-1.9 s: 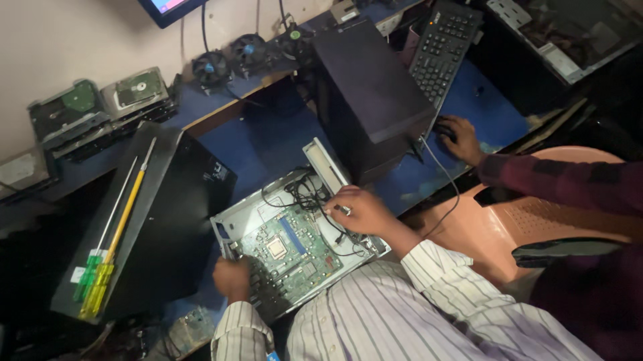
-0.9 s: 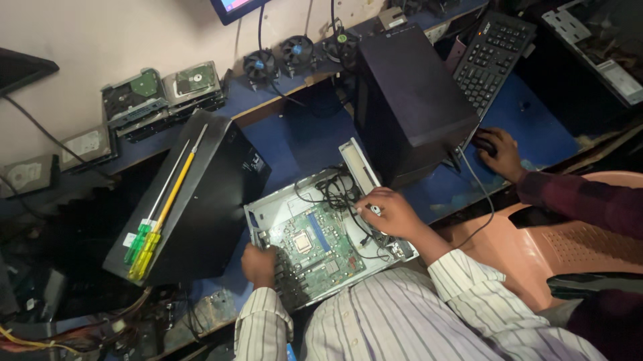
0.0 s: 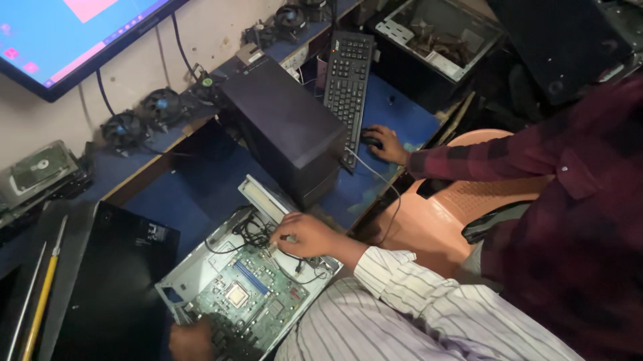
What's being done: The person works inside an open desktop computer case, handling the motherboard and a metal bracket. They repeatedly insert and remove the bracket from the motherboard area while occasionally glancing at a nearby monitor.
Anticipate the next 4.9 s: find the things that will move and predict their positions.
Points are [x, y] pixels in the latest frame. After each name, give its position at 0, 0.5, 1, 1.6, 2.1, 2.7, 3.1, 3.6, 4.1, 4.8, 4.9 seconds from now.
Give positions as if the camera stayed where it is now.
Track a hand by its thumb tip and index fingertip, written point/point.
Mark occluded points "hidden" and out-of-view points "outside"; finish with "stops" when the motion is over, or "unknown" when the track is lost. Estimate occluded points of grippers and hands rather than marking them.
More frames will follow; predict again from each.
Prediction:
small metal bracket: [183, 316] [181, 316] [179, 315] [172, 318] [172, 319] [174, 318] [173, 324] [160, 337] [159, 344] stops
left hand: [209, 317]/[193, 329] [204, 316]/[185, 326] [207, 312]/[188, 324] [196, 318]/[178, 328] [193, 323]/[176, 329] [194, 318]/[178, 327] [193, 322]/[176, 331] [169, 337]/[158, 321] [170, 340]/[161, 323] [180, 346]/[167, 331] [179, 347]/[168, 331]
right hand: [279, 244]/[273, 243] [278, 243]/[272, 242] [277, 241]/[272, 241] [264, 250]/[261, 248] [262, 252]/[260, 251] [264, 248]/[261, 246] [261, 254]/[257, 249] [186, 328]/[188, 320] [167, 338]/[150, 330] [172, 334]/[157, 328] [173, 336]/[161, 328]

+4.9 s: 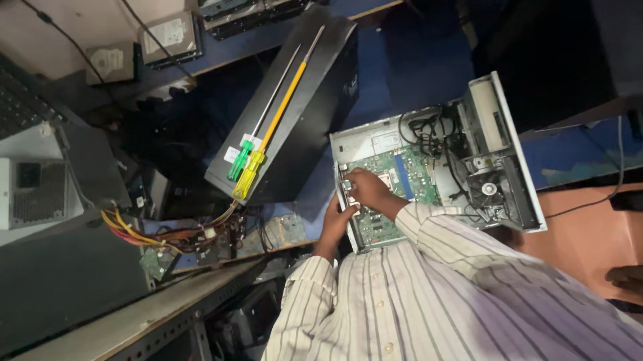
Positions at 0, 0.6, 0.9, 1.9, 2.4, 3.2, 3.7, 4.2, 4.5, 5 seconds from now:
left hand: [359, 205]/[351, 186] [355, 195]/[352, 186] [351, 191]/[350, 178] [348, 193]/[346, 177] [351, 188]/[346, 173] [348, 189]/[342, 175] [342, 189]/[337, 177] [345, 185]/[343, 175] [341, 185]/[347, 178] [353, 192]/[347, 178]

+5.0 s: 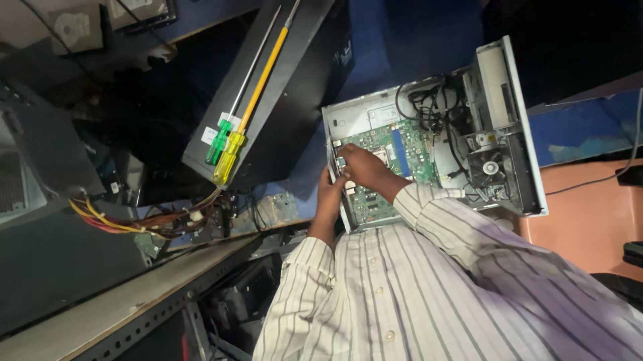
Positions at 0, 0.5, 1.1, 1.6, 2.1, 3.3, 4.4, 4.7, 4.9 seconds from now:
small metal bracket: [333, 162] [334, 160] [347, 154] stops
left hand: [344, 172]/[339, 157] [347, 168]/[339, 150] [346, 140]/[343, 142] [360, 134]/[362, 138] [354, 139]/[359, 146] [371, 161]/[369, 146] [368, 159]/[360, 145] [369, 157]/[365, 146] [369, 158]/[366, 150]
right hand: [345, 172]/[338, 155] [349, 169]/[341, 153] [360, 159]/[354, 145] [369, 160]/[358, 145] [363, 159]/[356, 145] stops

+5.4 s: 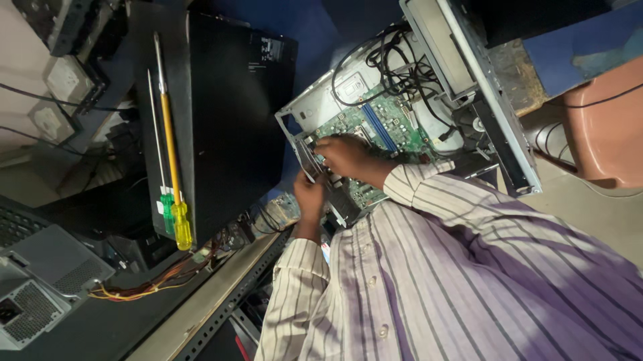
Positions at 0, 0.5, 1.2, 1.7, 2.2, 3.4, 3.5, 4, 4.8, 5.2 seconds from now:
small metal bracket: [307, 160] [307, 160] [312, 153] [311, 153] [311, 156] [319, 160] [319, 160] [317, 156] [312, 149] [320, 156]
left hand: [324, 164]/[321, 156] [321, 165]/[315, 164] [325, 156]/[312, 162] [323, 153]/[309, 155] [320, 160]/[306, 160] [332, 163]/[318, 162] [330, 167]/[321, 161] [327, 157]/[313, 157] stops
right hand: [325, 163]/[314, 150] [326, 165]/[315, 155] [326, 154]/[312, 148] [327, 162]/[303, 148] [330, 174]/[314, 152] [333, 167]/[317, 155] [333, 170]/[317, 156] [335, 160]/[322, 148] [286, 163]/[286, 156] [368, 167]/[362, 158]

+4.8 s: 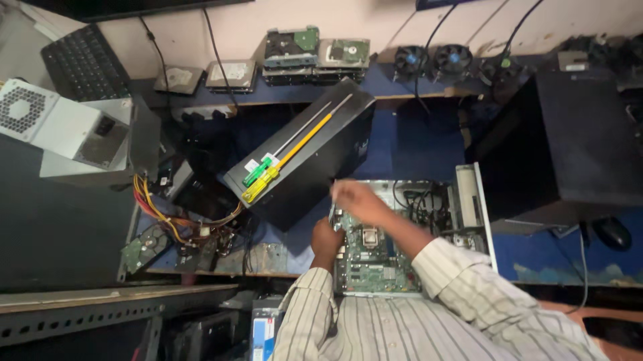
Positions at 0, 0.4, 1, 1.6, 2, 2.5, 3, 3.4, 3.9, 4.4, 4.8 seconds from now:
right hand: [335, 199]/[333, 197] [361, 256]/[358, 248] [348, 223]/[346, 207] [341, 210]/[340, 205] [340, 211]/[337, 207] [337, 212]/[335, 208] [337, 212]/[335, 206] [339, 230]/[336, 205] [342, 230]/[345, 228] [333, 234]/[335, 229] [330, 235]/[335, 229]

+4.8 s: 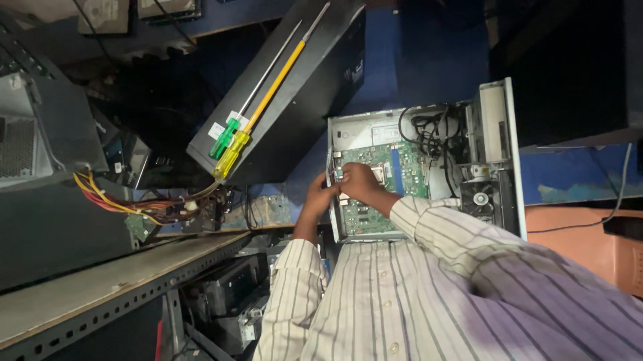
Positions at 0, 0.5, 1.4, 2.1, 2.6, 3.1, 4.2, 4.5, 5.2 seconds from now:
left hand: [342, 182]/[341, 164] [346, 191]/[342, 173] [330, 171]/[334, 160] [327, 175]/[329, 167] [334, 175]/[340, 171] stops

